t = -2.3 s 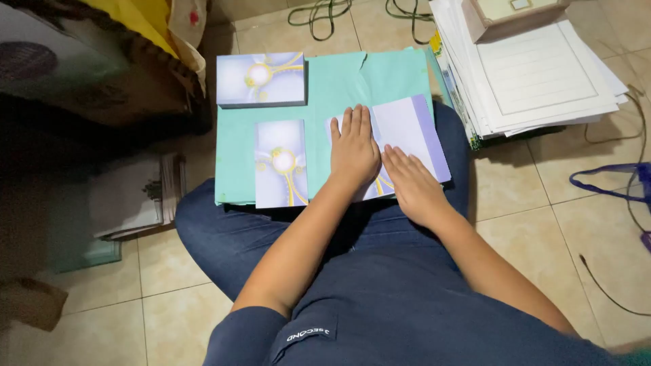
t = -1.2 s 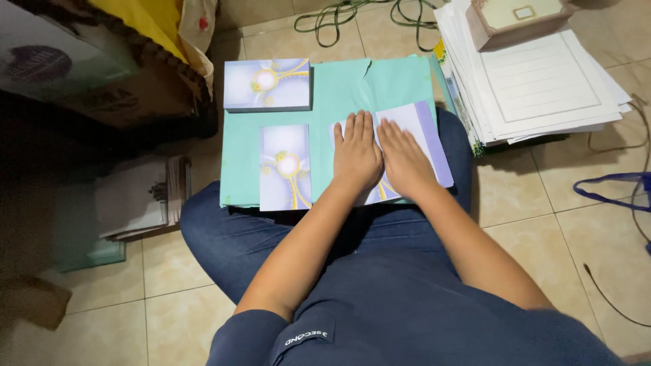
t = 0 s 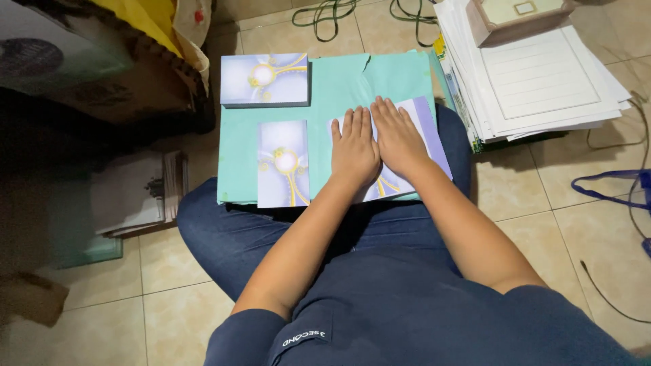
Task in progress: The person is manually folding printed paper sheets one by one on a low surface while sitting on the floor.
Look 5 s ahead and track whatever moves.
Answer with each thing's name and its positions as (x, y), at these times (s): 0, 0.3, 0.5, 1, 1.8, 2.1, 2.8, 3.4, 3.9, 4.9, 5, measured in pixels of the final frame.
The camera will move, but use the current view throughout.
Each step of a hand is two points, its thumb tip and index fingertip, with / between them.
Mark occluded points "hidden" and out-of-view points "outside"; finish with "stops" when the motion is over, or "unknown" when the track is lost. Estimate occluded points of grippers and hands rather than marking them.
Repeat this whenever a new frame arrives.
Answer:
lavender and gold printed sheet: (363, 158) (362, 161) (363, 160) (363, 161) (285, 164) stops
lavender and gold printed sheet: (425, 137) (425, 137) (425, 137) (425, 137) (425, 137) (425, 137) (400, 141) (368, 153) (350, 160) (355, 161) (356, 161)
left hand: (371, 139)/(366, 111) (371, 140)/(365, 113) (372, 142)/(366, 113) (371, 144)/(363, 116) (304, 191)/(312, 167) (344, 188)/(329, 160) (395, 160)/(382, 129) (369, 131)/(363, 124) (373, 147)/(373, 117) (372, 143)/(366, 114) (374, 140)/(367, 111)
right hand: (384, 129)/(372, 105) (396, 174)/(382, 149) (395, 168)/(379, 145) (399, 173)/(387, 148) (397, 171)/(390, 150) (396, 170)/(389, 151) (421, 158)/(445, 138) (374, 198)/(379, 160) (389, 189)/(380, 170) (386, 147)/(375, 121) (389, 161)/(378, 136)

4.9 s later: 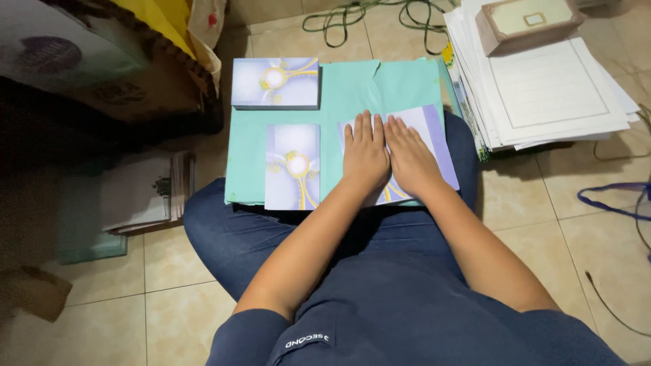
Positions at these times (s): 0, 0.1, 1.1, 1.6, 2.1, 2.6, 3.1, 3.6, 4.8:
right hand: (396, 151)/(386, 125) (399, 165)/(388, 140) (395, 150)/(389, 124) (403, 171)/(391, 147) (404, 179)/(392, 155) (397, 142)/(390, 118) (399, 150)/(387, 125) (405, 178)/(392, 152) (405, 174)/(391, 148)

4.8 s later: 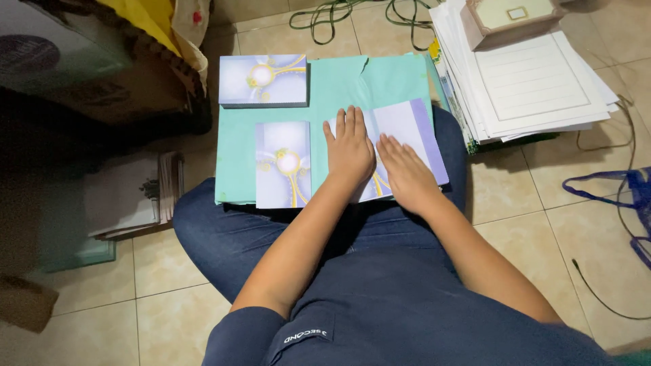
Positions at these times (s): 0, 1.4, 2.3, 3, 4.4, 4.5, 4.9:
lavender and gold printed sheet: (360, 160) (359, 160) (315, 159) (291, 160) stops
lavender and gold printed sheet: (407, 134) (407, 134) (407, 134) (400, 145) (387, 146) (379, 148) (370, 151)
left hand: (364, 136)/(358, 111) (363, 137)/(356, 112) (320, 191)/(336, 170) (391, 161)/(393, 134) (359, 151)/(360, 113) (349, 145)/(330, 109) (379, 139)/(373, 112)
right hand: (393, 168)/(378, 142) (394, 175)/(382, 149) (398, 142)/(385, 129) (427, 153)/(452, 136) (395, 162)/(392, 134) (394, 163)/(391, 135) (401, 164)/(383, 138)

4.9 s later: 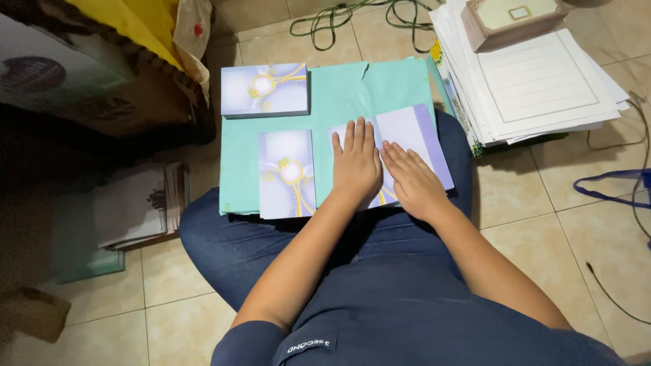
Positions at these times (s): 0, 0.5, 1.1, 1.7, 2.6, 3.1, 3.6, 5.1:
right hand: (398, 176)/(380, 150) (395, 173)/(380, 150) (388, 167)/(381, 141) (392, 174)/(386, 146) (383, 148)/(373, 123) (384, 143)/(379, 119) (391, 168)/(381, 143) (386, 155)/(375, 130)

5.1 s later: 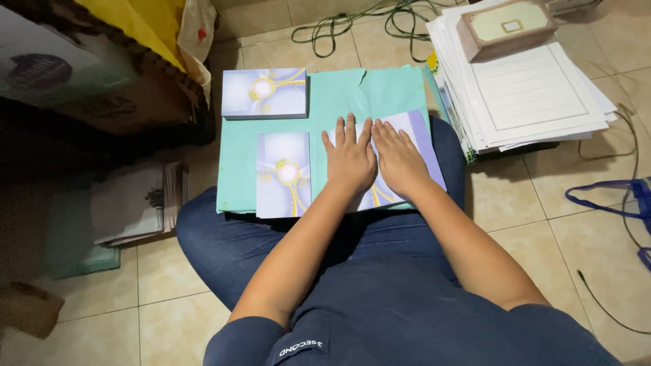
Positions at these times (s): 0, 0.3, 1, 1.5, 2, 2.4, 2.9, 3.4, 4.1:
lavender and gold printed sheet: (358, 169) (354, 164) (357, 166) (356, 168) (362, 165) (360, 163) (299, 161) (289, 167) (289, 167)
lavender and gold printed sheet: (418, 145) (418, 145) (418, 145) (418, 145) (418, 145) (418, 145) (418, 145) (393, 152) (441, 127)
left hand: (369, 146)/(368, 121) (366, 140)/(361, 117) (367, 143)/(360, 119) (366, 144)/(357, 121) (382, 178)/(375, 149) (386, 186)/(390, 156) (311, 194)/(329, 170) (389, 165)/(390, 141) (399, 138)/(393, 130)
right hand: (383, 152)/(373, 127) (392, 186)/(380, 161) (392, 178)/(378, 155) (386, 168)/(375, 145) (384, 139)/(374, 116) (401, 183)/(391, 165) (417, 167)/(446, 143) (415, 170)/(445, 151) (405, 176)/(405, 150)

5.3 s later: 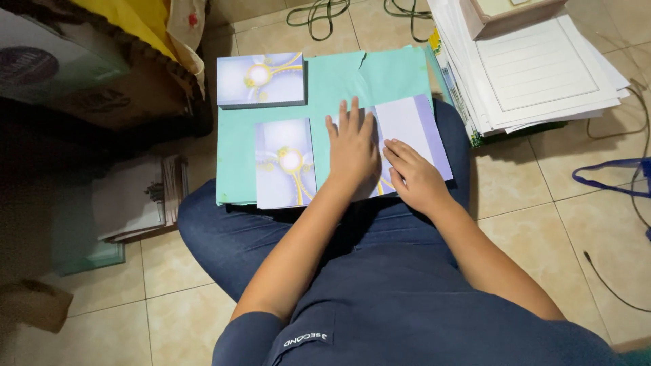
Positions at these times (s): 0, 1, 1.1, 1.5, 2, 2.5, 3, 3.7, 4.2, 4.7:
lavender and gold printed sheet: (362, 156) (358, 156) (359, 156) (358, 157) (362, 155) (366, 155) (363, 156) (360, 153) (319, 165) (285, 159)
left hand: (370, 142)/(369, 114) (368, 137)/(360, 111) (369, 138)/(360, 111) (368, 138)/(360, 111) (371, 136)/(370, 109) (376, 129)/(370, 104) (370, 131)/(360, 105) (371, 133)/(362, 106) (320, 192)/(340, 167) (367, 163)/(354, 138)
right hand: (392, 167)/(384, 148) (384, 133)/(373, 108) (388, 151)/(378, 125) (386, 140)/(373, 116) (394, 168)/(383, 143) (399, 175)/(389, 149) (393, 166)/(381, 142) (396, 153)/(385, 130) (405, 152)/(394, 135) (426, 144)/(446, 133)

